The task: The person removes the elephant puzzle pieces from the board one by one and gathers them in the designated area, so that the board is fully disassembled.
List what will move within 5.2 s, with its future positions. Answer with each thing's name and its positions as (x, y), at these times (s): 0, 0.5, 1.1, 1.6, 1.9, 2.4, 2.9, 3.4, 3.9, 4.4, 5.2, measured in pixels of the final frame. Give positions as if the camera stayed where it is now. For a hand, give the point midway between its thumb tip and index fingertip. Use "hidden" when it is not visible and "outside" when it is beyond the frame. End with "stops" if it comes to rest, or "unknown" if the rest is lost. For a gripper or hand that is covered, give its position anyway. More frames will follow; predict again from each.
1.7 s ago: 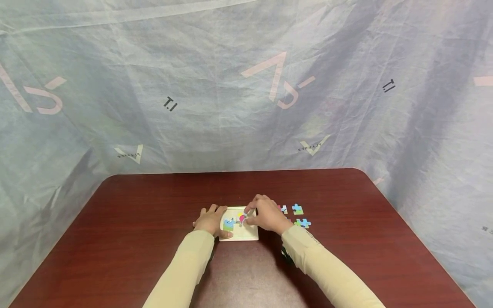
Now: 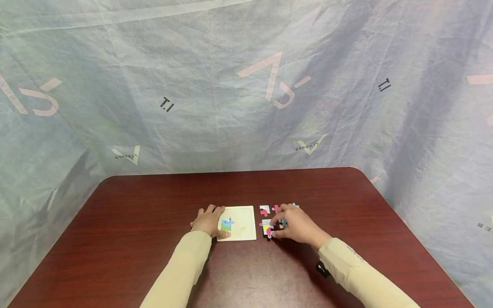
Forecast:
right hand: (275, 232) (276, 238) (276, 238) (269, 225) (263, 220) (254, 218) (245, 218) (237, 220) (233, 223) (232, 223) (233, 218)

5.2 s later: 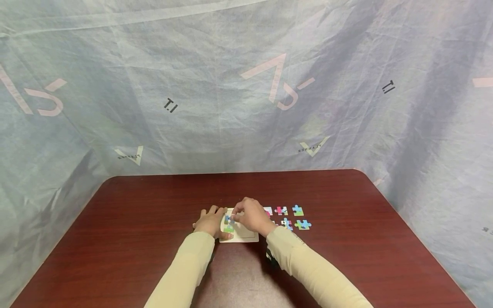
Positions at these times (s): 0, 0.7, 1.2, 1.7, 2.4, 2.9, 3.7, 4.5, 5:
light blue puzzle piece: (230, 219) (241, 222) (243, 223) (243, 224) (247, 220) (256, 220) (275, 224) (287, 235) (289, 240)
right hand: (236, 219) (247, 224) (248, 225) (249, 226) (253, 222) (261, 221) (281, 227) (293, 238) (294, 241)

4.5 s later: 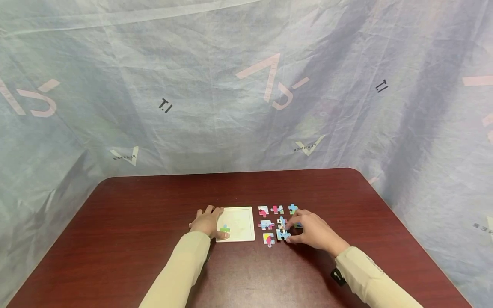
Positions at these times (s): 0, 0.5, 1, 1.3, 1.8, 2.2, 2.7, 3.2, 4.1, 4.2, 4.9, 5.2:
green corner puzzle piece: (225, 229) (225, 229) (225, 229) (225, 229) (225, 229) (225, 229) (225, 229) (225, 229) (227, 229) (231, 229) (238, 226) (239, 227)
right hand: (288, 237) (290, 240) (290, 240) (285, 231) (268, 229) (256, 228) (242, 228) (233, 231) (235, 229) (239, 228) (244, 229) (244, 229)

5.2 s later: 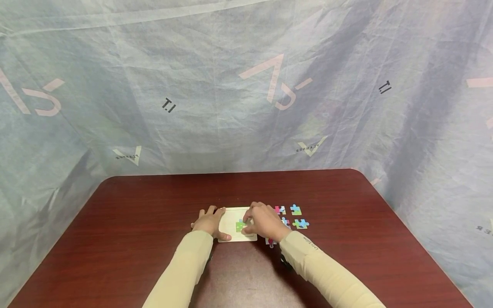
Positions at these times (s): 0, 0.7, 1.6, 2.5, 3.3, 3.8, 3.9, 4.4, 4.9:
green corner puzzle piece: (241, 227) (250, 222) (271, 220) (294, 227) (304, 239) stops
right hand: (246, 229) (254, 224) (277, 224) (299, 230) (308, 241) (308, 242) (308, 242) (309, 242) (303, 228)

